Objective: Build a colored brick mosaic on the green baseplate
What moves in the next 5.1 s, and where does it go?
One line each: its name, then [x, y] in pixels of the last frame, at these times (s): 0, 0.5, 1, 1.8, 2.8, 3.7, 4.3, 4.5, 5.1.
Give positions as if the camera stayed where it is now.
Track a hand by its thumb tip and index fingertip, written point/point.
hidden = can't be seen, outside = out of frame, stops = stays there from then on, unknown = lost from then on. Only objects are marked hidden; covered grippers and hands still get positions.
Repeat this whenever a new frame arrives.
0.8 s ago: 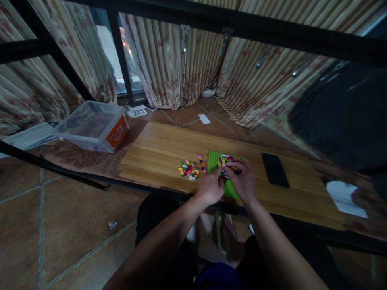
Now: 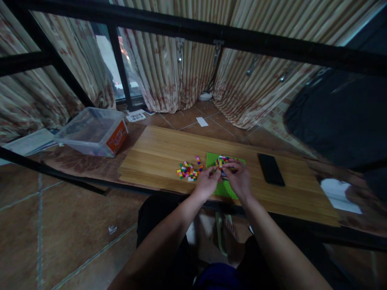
small blue-purple brick: hidden [211, 178] [217, 183] hidden hidden hidden hidden hidden hidden
left hand: [219, 170]/[223, 170] [204, 156]/[220, 161] [212, 160]/[220, 167] [221, 179]/[224, 170] [217, 179]/[221, 173] [201, 170]/[201, 171] [199, 168]/[200, 171] [202, 173]/[202, 172] [201, 172]/[199, 171]
right hand: [225, 166]/[223, 167] [214, 180]/[210, 175] [218, 183]/[217, 183] [228, 172]/[225, 172] [228, 178]/[223, 172] [249, 176]/[242, 172] stops

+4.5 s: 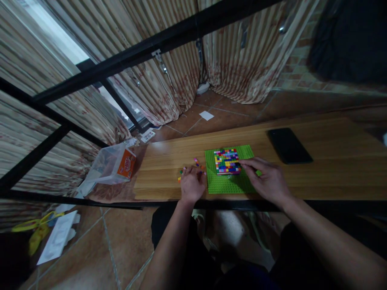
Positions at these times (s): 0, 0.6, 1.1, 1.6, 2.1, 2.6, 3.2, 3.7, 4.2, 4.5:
left hand: [202, 175]/[203, 173] [203, 173]/[201, 173] [203, 172]/[200, 173] [200, 171]/[201, 170] [216, 171]/[217, 166] [216, 170]/[220, 169] [217, 169]/[222, 167] [218, 166]/[214, 162] [220, 167]/[215, 162] [205, 162]/[202, 161]

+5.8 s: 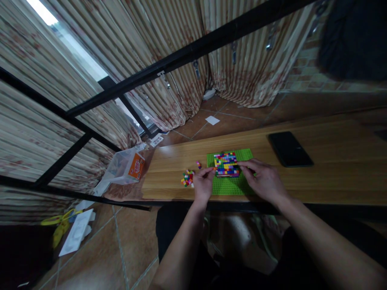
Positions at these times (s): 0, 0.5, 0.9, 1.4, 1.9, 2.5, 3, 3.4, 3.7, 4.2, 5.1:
small pink brick: [198, 164] [198, 164] [198, 164] [198, 164] hidden hidden [230, 165] [232, 166] hidden hidden hidden
left hand: [215, 171]/[216, 169] [215, 172]/[218, 171] [214, 171]/[220, 175] [215, 167]/[218, 168] [203, 165]/[208, 168] [197, 162]/[196, 163] [232, 167]/[235, 169] [232, 171]/[236, 172] [214, 163]/[217, 163] [211, 162]/[214, 162] [214, 166]/[217, 166]
right hand: [242, 167]/[235, 166] [241, 168]/[233, 166] [241, 168]/[234, 166] [240, 169]/[233, 167] [240, 171]/[235, 170] [241, 168]/[235, 166] [237, 169]/[229, 161] [237, 170]/[231, 169] [244, 166]/[237, 163] [232, 170]/[229, 169] [228, 169]/[229, 164]

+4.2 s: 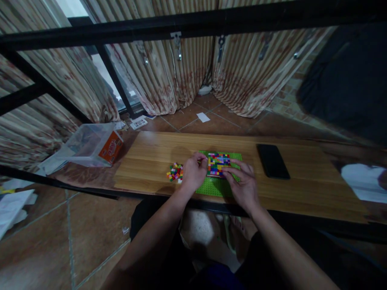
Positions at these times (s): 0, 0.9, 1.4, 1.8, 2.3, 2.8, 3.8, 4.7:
small orange-red brick: hidden hidden hidden hidden [220, 169] [214, 164] [211, 161] [212, 165]
left hand: [205, 160]/[207, 161] [206, 165]/[209, 165] [207, 165]/[210, 166] [210, 163]/[214, 162] [217, 169]/[221, 169] [214, 165]/[216, 165] [210, 163]/[212, 162] [212, 166]/[215, 164]
right hand: [226, 173]/[222, 171] [220, 171]/[221, 166] [219, 171]/[221, 164] [221, 169]/[222, 163] [223, 170]/[217, 166] [228, 167]/[225, 164] [222, 171]/[222, 168] [221, 171]/[223, 168]

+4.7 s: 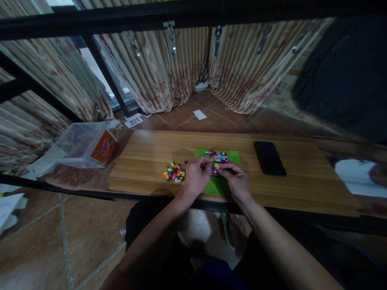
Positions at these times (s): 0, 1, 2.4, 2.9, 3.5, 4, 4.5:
small orange-red brick: [210, 164] [217, 168] hidden hidden hidden hidden hidden
small orange brick: [191, 165] [191, 165] [191, 165] [191, 165] [191, 165] [200, 170] [209, 175]
left hand: [209, 164]/[212, 163] [217, 169]/[218, 159] [208, 164]/[212, 160] [210, 165]/[213, 161] [183, 167]/[189, 165] [191, 172]/[194, 175] [212, 180]/[209, 179]
right hand: [218, 169]/[221, 167] [221, 171]/[216, 169] [221, 169]/[222, 162] [220, 169]/[222, 163] [230, 166]/[229, 162] [231, 165]/[230, 163] [213, 181]/[208, 176]

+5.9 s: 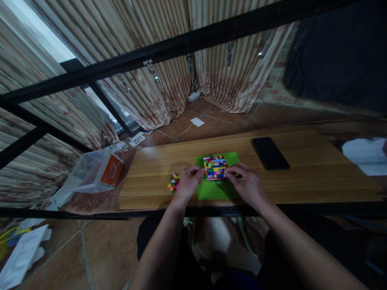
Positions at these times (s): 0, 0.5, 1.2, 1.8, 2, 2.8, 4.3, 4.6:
left hand: [206, 169]/[203, 174] [206, 172]/[206, 176] [206, 172]/[206, 177] [207, 173]/[206, 178] [207, 173]/[206, 177] [206, 172]/[206, 177] [212, 168]/[210, 160] unknown
right hand: [227, 172]/[224, 173] [224, 173]/[221, 172] [221, 174]/[219, 172] [223, 171]/[223, 168] [223, 171]/[223, 168] [222, 171]/[223, 169] [216, 161]/[219, 154] [216, 161]/[218, 154]

